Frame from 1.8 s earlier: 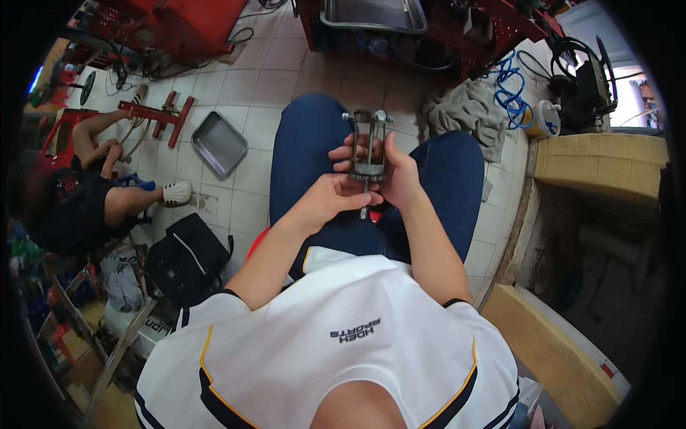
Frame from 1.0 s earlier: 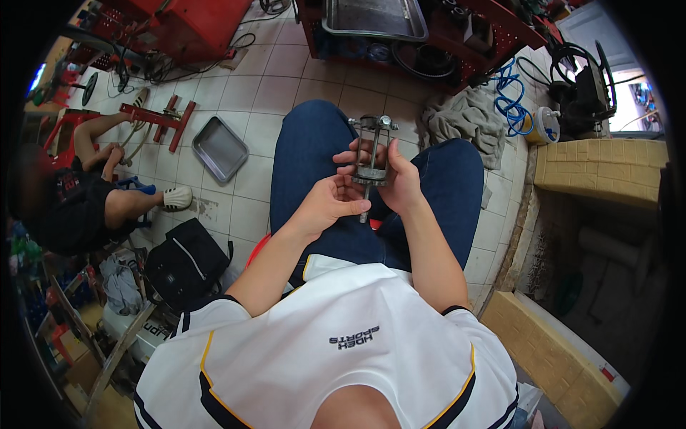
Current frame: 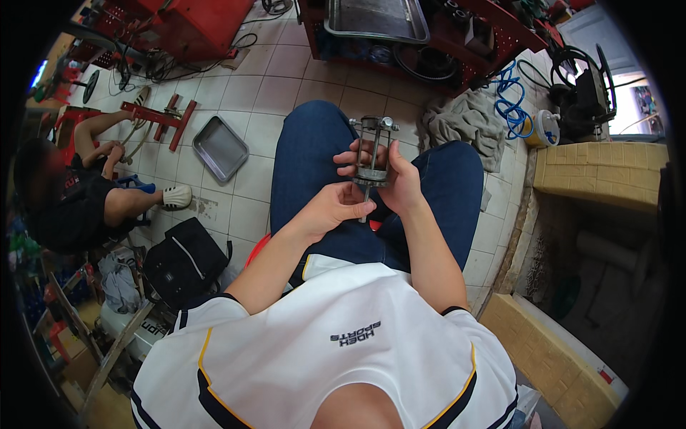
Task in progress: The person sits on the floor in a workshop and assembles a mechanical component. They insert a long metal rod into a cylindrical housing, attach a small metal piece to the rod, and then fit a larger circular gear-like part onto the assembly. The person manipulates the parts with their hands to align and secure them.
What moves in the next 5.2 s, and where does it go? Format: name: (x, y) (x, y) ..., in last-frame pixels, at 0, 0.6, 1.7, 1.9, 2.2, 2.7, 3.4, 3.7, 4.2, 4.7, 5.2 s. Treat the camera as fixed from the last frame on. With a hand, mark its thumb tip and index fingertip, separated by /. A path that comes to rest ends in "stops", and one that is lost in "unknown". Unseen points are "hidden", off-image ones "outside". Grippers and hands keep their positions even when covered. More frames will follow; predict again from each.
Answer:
cylindrical metal bearing puller with bolts: (373, 156) (370, 158) (370, 157) (370, 157) (370, 157) (370, 156) (370, 156) (371, 155) (399, 59) (401, 69) (380, 59)
left hand: (370, 204)/(375, 198) (372, 202)/(374, 195) (372, 205)/(378, 200) (373, 205)/(379, 205) (371, 200)/(377, 201) (371, 201)/(377, 196) (370, 200)/(376, 199) (368, 198)/(369, 178) (392, 66)/(403, 63) (414, 82)/(407, 76) (399, 69)/(392, 71)

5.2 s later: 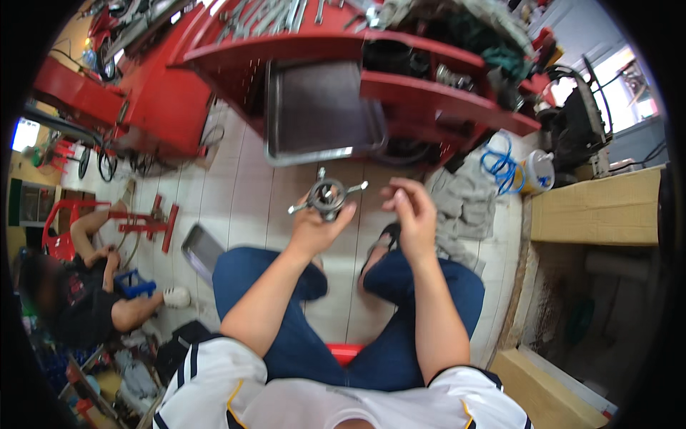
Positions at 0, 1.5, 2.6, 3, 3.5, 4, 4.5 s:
cylindrical metal bearing puller with bolts: (327, 196) (325, 201) (324, 200) (324, 200) (351, 230) (359, 243) (359, 245)
left hand: (351, 204)/(343, 208) (342, 199)/(322, 195) (341, 195)/(321, 195) (341, 194)/(322, 195) (353, 235)/(352, 221) (351, 259)/(355, 245) (350, 261)/(354, 248)
right hand: (397, 192)/(392, 183) (339, 229)/(350, 220) (338, 226)/(346, 218) (338, 226)/(348, 217) (378, 201)/(374, 191) (376, 202)/(375, 196) (365, 219)/(366, 217)

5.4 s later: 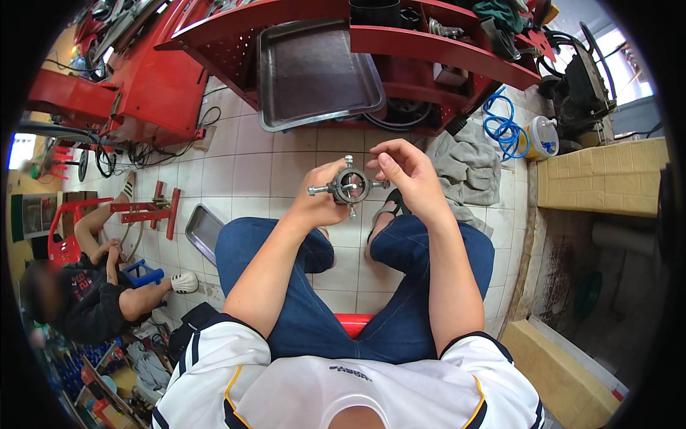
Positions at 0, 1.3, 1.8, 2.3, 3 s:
cylindrical metal bearing puller with bolts: (350, 187) (338, 183) stops
left hand: (352, 198)/(349, 183) (351, 190)/(341, 180) stops
right hand: (379, 158)/(374, 154) (375, 167)/(376, 182) (375, 162)/(374, 174) (380, 160)/(373, 172) (376, 161)/(372, 178)

